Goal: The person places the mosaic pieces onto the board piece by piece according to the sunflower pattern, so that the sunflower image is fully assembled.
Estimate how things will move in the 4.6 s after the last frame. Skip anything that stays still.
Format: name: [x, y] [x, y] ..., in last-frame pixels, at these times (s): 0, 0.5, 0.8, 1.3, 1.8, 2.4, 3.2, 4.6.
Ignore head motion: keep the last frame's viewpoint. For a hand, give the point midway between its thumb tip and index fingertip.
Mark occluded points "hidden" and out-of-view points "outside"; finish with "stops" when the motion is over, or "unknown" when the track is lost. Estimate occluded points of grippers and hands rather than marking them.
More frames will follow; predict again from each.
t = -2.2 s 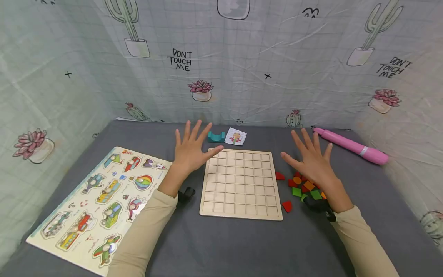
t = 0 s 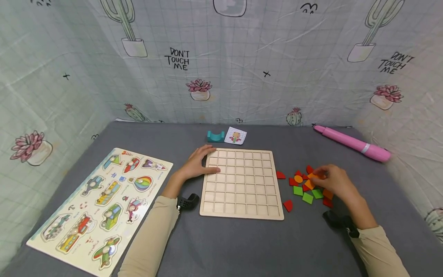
orange square tile: [311, 176] [312, 176] [312, 177] [311, 174] [298, 166] [274, 162] [247, 162] [240, 162]
right hand: [311, 179] [309, 178] [309, 178] [308, 174] [295, 167] [271, 164] [243, 164] [243, 162]

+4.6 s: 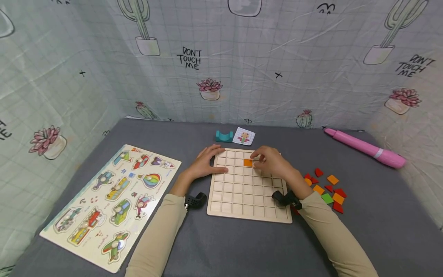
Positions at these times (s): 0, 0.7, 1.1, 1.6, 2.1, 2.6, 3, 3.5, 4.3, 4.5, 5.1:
red triangle tile: [308, 176] [308, 176] [308, 176] [308, 176] [308, 176] [301, 173] [299, 171] [289, 168] [264, 165] [259, 164] [256, 164]
right hand: [251, 163] [272, 166] [285, 167] [301, 173] [306, 175] [300, 174] [298, 172] [288, 170] [262, 167] [258, 167] [254, 164]

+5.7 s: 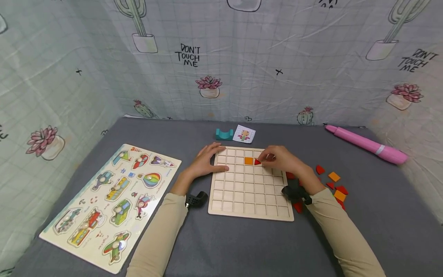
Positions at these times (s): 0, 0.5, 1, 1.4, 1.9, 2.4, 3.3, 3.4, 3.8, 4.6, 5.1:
red triangle tile: hidden hidden hidden hidden [314, 178] [312, 176] [311, 173] [310, 174] [300, 172] [266, 165] [248, 162]
right hand: [260, 163] [276, 166] [294, 171] [303, 174] [312, 179] [309, 178] [307, 176] [306, 176] [297, 174] [263, 167] [246, 164]

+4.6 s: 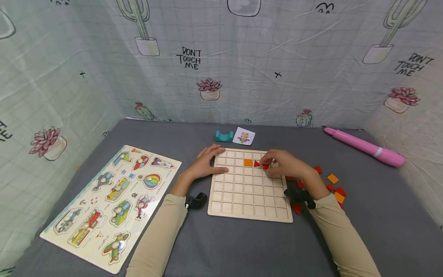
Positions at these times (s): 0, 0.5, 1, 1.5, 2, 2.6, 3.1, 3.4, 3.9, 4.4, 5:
red triangle tile: [266, 166] [248, 163] [241, 161] stops
orange round tile: [306, 181] [306, 181] [306, 181] [306, 181] [306, 181] [306, 181] [306, 181] [306, 181] [305, 180] [302, 177] [296, 173]
right hand: [262, 168] [245, 166] [237, 164] [236, 163] [238, 162] [259, 165] [282, 170] [291, 172] [302, 181] [301, 179] [294, 175]

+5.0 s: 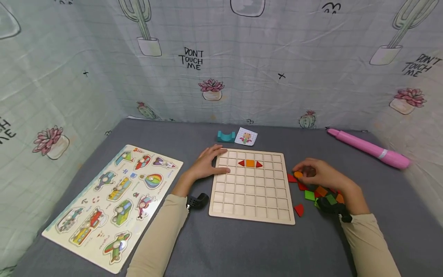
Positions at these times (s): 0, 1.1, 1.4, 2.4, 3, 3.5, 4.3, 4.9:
orange round tile: [298, 175] [263, 174] [256, 174] [249, 172] stops
right hand: [296, 176] [260, 176] [254, 177] [248, 173] [264, 176] [289, 181] [315, 189] [313, 187]

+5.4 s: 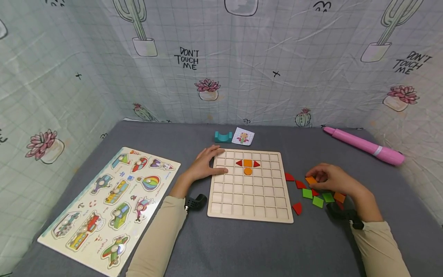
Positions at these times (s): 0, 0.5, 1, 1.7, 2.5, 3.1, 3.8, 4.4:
orange square tile: [311, 180] [302, 177] [283, 174] [261, 175] [257, 172] stops
right hand: [308, 183] [299, 180] [278, 178] [261, 178] [256, 175] [258, 176] [288, 176] [310, 173]

